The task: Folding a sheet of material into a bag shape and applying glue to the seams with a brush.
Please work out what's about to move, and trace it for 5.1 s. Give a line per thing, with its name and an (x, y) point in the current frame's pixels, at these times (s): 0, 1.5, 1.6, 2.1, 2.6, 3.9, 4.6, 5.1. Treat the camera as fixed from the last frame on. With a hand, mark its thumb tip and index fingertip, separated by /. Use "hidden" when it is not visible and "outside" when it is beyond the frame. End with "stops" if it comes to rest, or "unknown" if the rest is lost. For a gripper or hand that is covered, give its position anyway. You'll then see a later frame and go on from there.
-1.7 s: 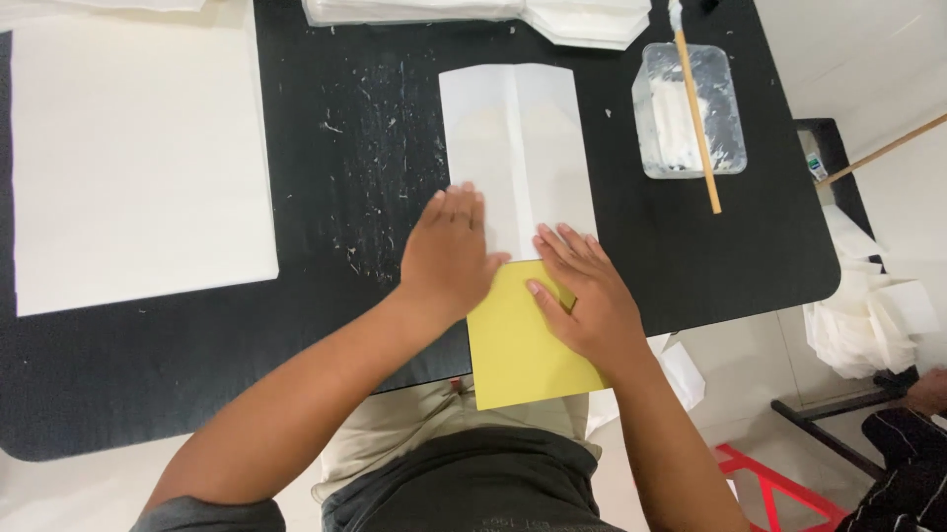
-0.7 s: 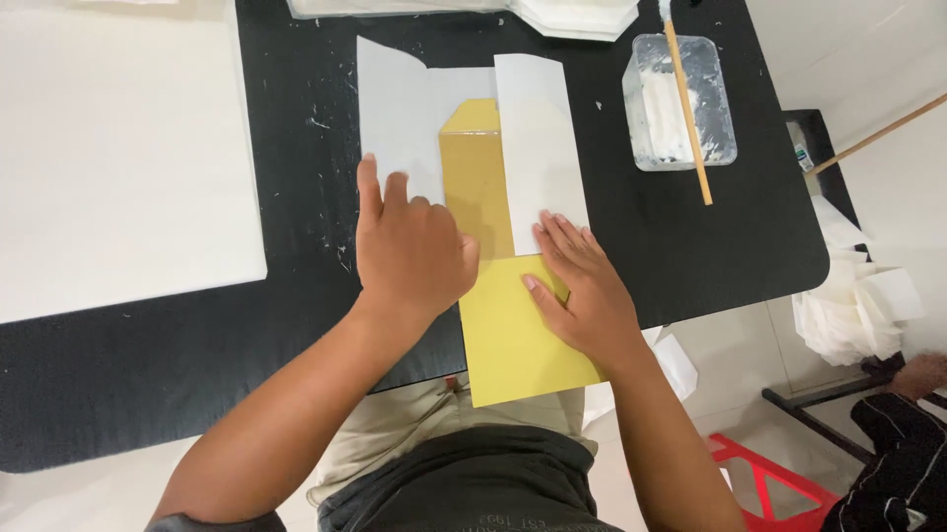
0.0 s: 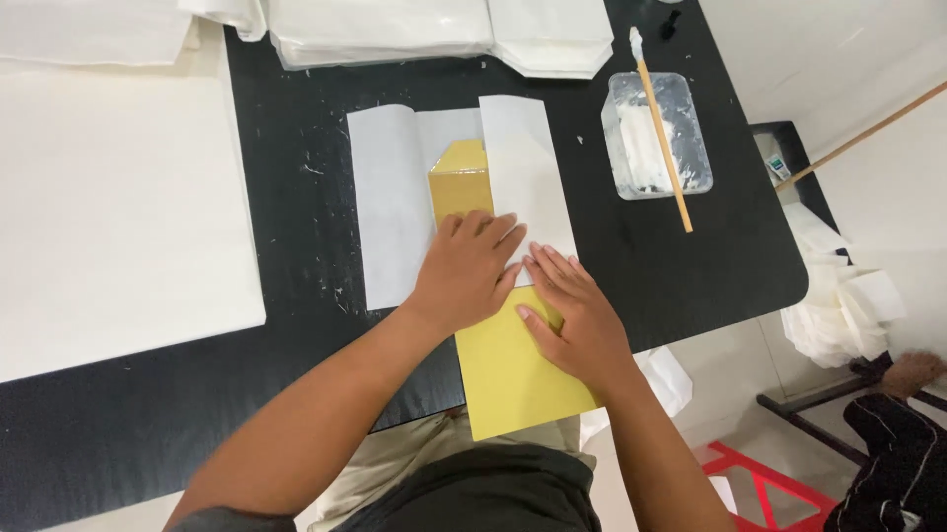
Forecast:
wooden-handled glue brush: (660, 129) (715, 96) (769, 83) (818, 84) (772, 88) (779, 92) (814, 104) (801, 93)
left hand: (518, 268)/(521, 232) (523, 269)/(517, 228) (523, 269)/(518, 229) (524, 267)/(521, 226) (525, 266)/(521, 226) (522, 268)/(524, 226) (512, 252)/(523, 225) (515, 244)/(504, 196)
right hand: (515, 312)/(520, 262) (675, 81)/(670, 86) (717, 53)/(706, 67) (776, 71)/(794, 56) (726, 87)/(754, 47) (742, 89)/(770, 52) (797, 93)/(808, 83) (754, 89)/(767, 64)

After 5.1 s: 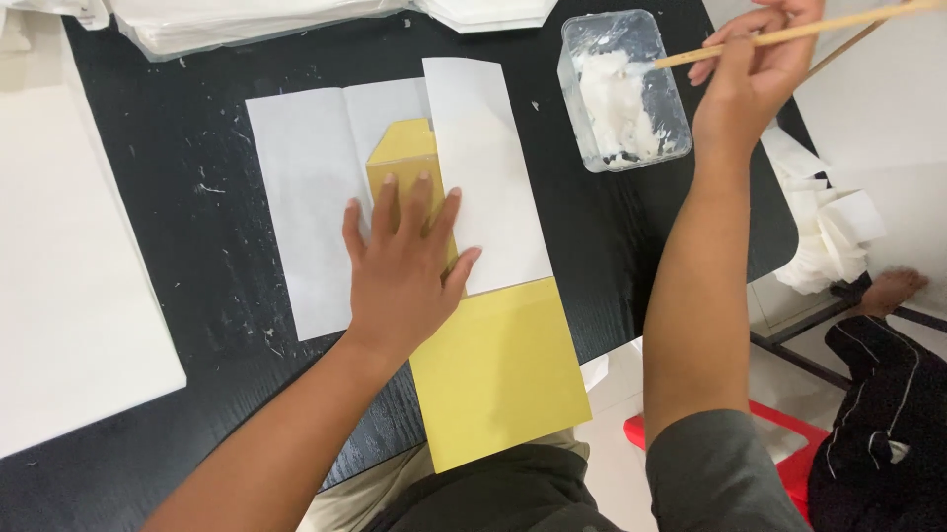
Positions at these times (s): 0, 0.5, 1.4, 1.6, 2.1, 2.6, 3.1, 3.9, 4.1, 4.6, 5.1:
wooden-handled glue brush: (799, 31) (815, 42) (437, 173) (439, 186) (431, 203) (435, 206) (436, 200) (429, 179) (442, 181) (447, 186) (422, 170)
left hand: (473, 249)/(452, 195) (474, 251)/(451, 194) (470, 246)/(446, 201) (473, 219)/(448, 176) (423, 188)/(407, 151) (374, 230)/(374, 194) (340, 289)/(328, 280) (356, 287)/(351, 279) (349, 283)/(346, 273) (424, 230)/(403, 196) (397, 261)/(371, 232)
right hand: (741, 29)/outside (790, 29)/(806, 12) (338, 246)/(340, 218) (335, 259)/(337, 232) (331, 277)/(328, 253) (331, 273)/(331, 252) (335, 268)/(334, 247) (336, 238)/(341, 211) (335, 237)/(335, 214) (343, 242)/(342, 218) (330, 238)/(336, 210)

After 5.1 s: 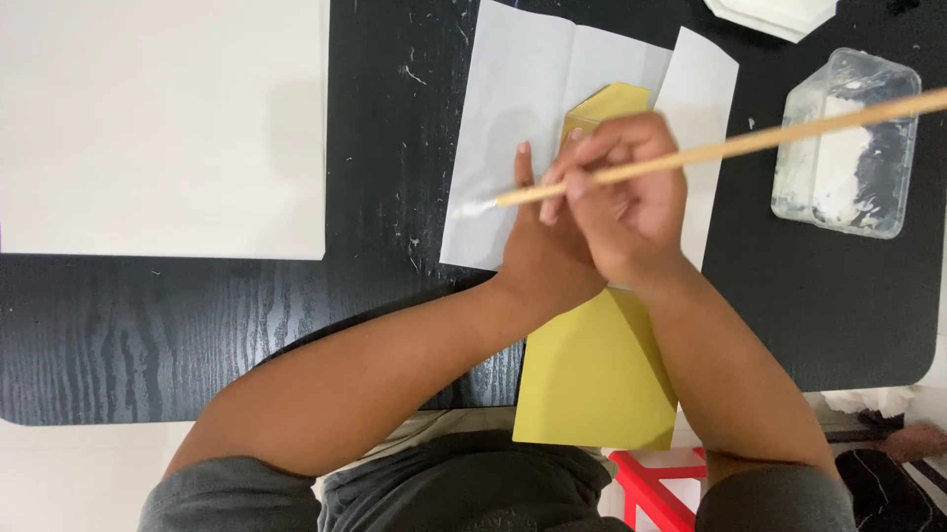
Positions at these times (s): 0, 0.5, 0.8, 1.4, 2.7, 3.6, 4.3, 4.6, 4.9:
wooden-handled glue brush: (713, 151) (683, 101) (686, 117) (680, 162) (678, 79) (643, 156) (679, 61) (682, 69) (695, 100)
left hand: (542, 224)/(526, 184) (596, 228)/(608, 173) (601, 222)/(615, 159) (592, 210)/(570, 166) (624, 238)/(622, 160) (610, 232)/(603, 195) (627, 237)/(626, 160) stops
right hand: (561, 181)/(579, 155) (534, 145)/(550, 124) (537, 149)/(553, 131) (533, 183)/(543, 161) (543, 112)/(556, 96) (515, 210)/(511, 190) (549, 83)/(559, 76) (556, 91)/(565, 79) (566, 93)/(573, 80)

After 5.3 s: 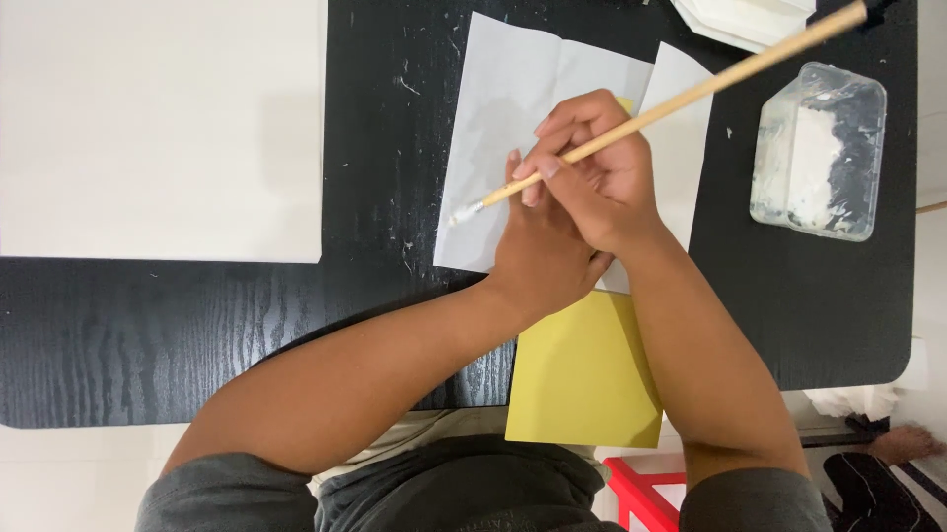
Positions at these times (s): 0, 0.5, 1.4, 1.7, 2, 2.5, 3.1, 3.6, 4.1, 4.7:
wooden-handled glue brush: (657, 112) outside outside outside outside outside (885, 49) (633, 24) (642, 22) (605, 44)
left hand: (615, 244)/(610, 172) (624, 250)/(631, 181) (623, 246)/(633, 181) (620, 246)/(629, 181) (621, 246)/(630, 181) (619, 246)/(628, 181) (620, 249)/(624, 181) (620, 250)/(618, 179) (621, 247)/(616, 178) (617, 245)/(605, 185)
right hand: (538, 157)/(547, 134) outside outside outside outside outside (775, 35)/(807, 10) (572, 29)/outside (571, 36)/outside (536, 75)/(547, 37)

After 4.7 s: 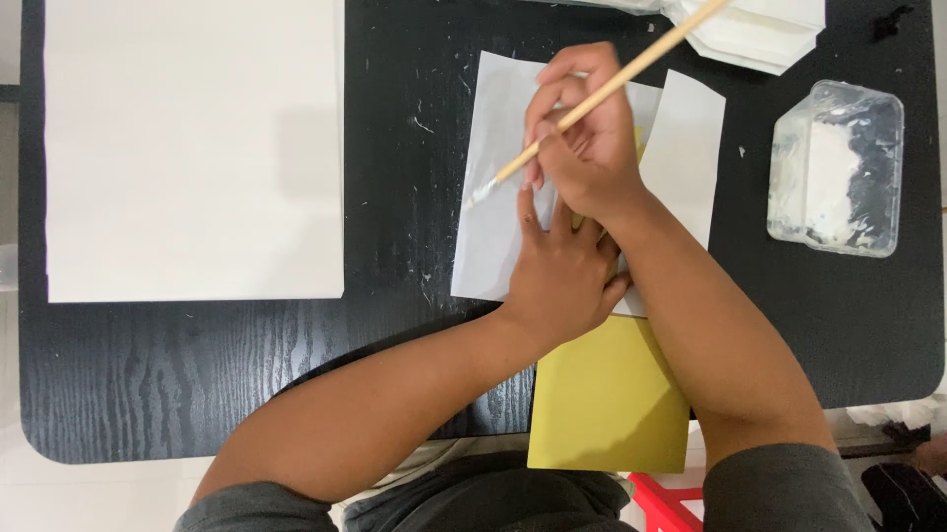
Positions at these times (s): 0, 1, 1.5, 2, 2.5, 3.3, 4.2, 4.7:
wooden-handled glue brush: (610, 86) (641, 60) (610, 83) (613, 38) (621, 35) (615, 62) (660, 29) (647, 37)
left hand: (631, 269)/(617, 210) (639, 270)/(633, 206) stops
right hand: (543, 116)/(552, 82) (566, 67)/(583, 37) (543, 105)/(554, 77) (571, 45)/(579, 39) (561, 41)/(564, 16) (558, 70)/(564, 38) (586, 27)/(577, 24) (589, 31)/(583, 30)

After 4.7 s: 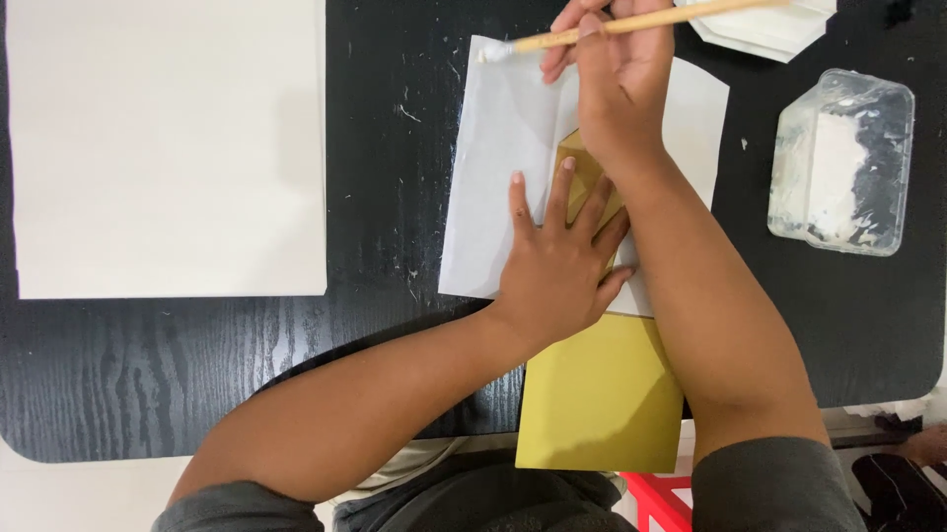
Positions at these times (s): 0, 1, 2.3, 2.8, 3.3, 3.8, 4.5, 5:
wooden-handled glue brush: (644, 22) (632, 76) (634, 48) (685, 21) outside (937, 150) (919, 168) (893, 154)
right hand: (582, 15)/(576, 14) (536, 51)/(529, 39) (560, 63)/(559, 55) (569, 27)/(567, 17) (589, 3)/outside outside (927, 158)/outside (882, 173)/(921, 137)

